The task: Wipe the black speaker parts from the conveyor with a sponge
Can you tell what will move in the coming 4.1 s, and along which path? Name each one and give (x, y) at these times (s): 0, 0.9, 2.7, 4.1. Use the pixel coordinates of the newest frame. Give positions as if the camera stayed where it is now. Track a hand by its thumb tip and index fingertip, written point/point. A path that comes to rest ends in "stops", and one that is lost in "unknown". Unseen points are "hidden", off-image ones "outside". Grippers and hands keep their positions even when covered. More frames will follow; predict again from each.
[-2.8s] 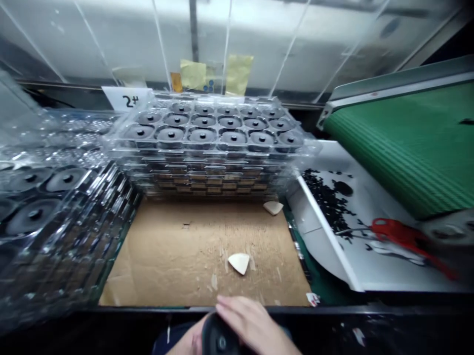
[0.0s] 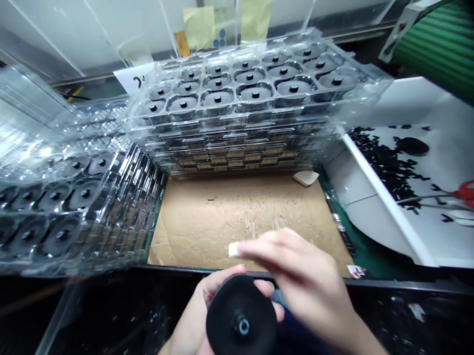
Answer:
white wedge sponge: (237, 249) (217, 297) (184, 289) hidden
black speaker part: hidden (233, 315) (221, 326) hidden
right hand: (272, 251)/(248, 242) (236, 306)/(211, 294) (237, 292)/(203, 296) (251, 280)/(224, 277)

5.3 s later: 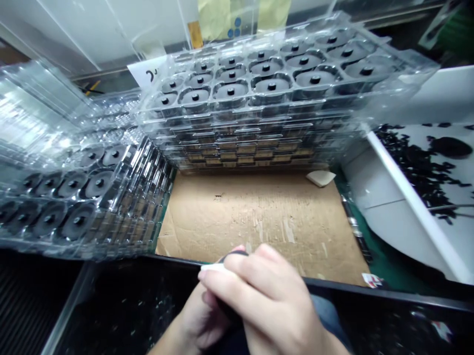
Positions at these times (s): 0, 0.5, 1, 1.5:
white wedge sponge: (213, 269) (253, 248) (201, 250) (262, 239)
black speaker part: (231, 291) (215, 258) (213, 279) (207, 292)
left hand: (224, 281)/(246, 256) (194, 264)/(215, 236) (212, 288)/(228, 247) (182, 313)/(210, 249)
right hand: (252, 271)/(220, 265) (258, 254)/(248, 246) (228, 281)/(209, 261) (273, 240)/(255, 226)

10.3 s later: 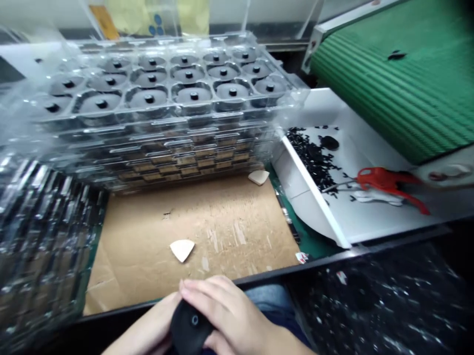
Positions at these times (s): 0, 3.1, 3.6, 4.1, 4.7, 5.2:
white wedge sponge: (182, 249) (165, 330) outside (223, 326) (142, 302) (185, 268)
black speaker part: (193, 323) hidden hidden (150, 332) (152, 332) (156, 341)
right hand: (205, 331)/(188, 290) outside outside (222, 315)/(212, 304) (153, 348)/(123, 333) (196, 282)/(172, 279)

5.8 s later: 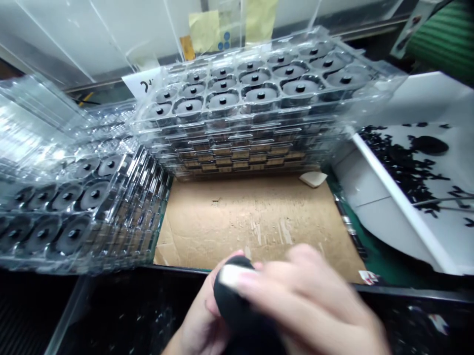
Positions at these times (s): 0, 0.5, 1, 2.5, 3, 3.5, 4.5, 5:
white wedge sponge: (233, 277) (254, 266) (286, 298) (268, 271) (241, 273) (216, 246) (209, 312) (253, 241)
black speaker part: (238, 296) (241, 285) (243, 268) (250, 304) (240, 291) (231, 279) (219, 284) (226, 297)
left hand: (212, 292)/(237, 254) (218, 290)/(239, 250) (228, 285)/(236, 238) (241, 295)/(260, 275) unknown
right hand: (280, 292)/(250, 267) (264, 263)/(238, 261) (288, 293)/(274, 279) (276, 261)/(264, 257) (257, 294)/(228, 290) (245, 257)/(224, 253) (237, 299)/(214, 289) (261, 249)/(244, 242)

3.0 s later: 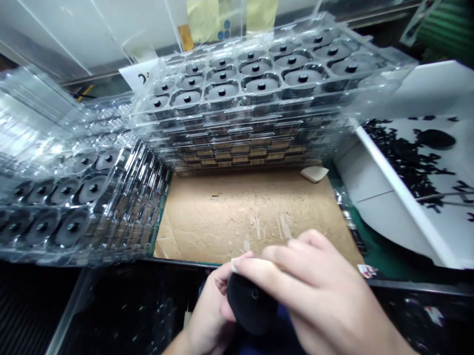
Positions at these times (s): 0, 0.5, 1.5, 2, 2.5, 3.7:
white wedge sponge: (236, 265) (211, 239) (203, 303) (249, 234) (199, 283) (249, 241)
black speaker part: (235, 282) (226, 271) (215, 277) (221, 289) (228, 317) (211, 307)
right hand: (251, 286)/(222, 281) (240, 250)/(220, 246) (232, 290)/(209, 281) (258, 242)/(240, 235) (240, 278)/(215, 268) (223, 316)/(216, 300)

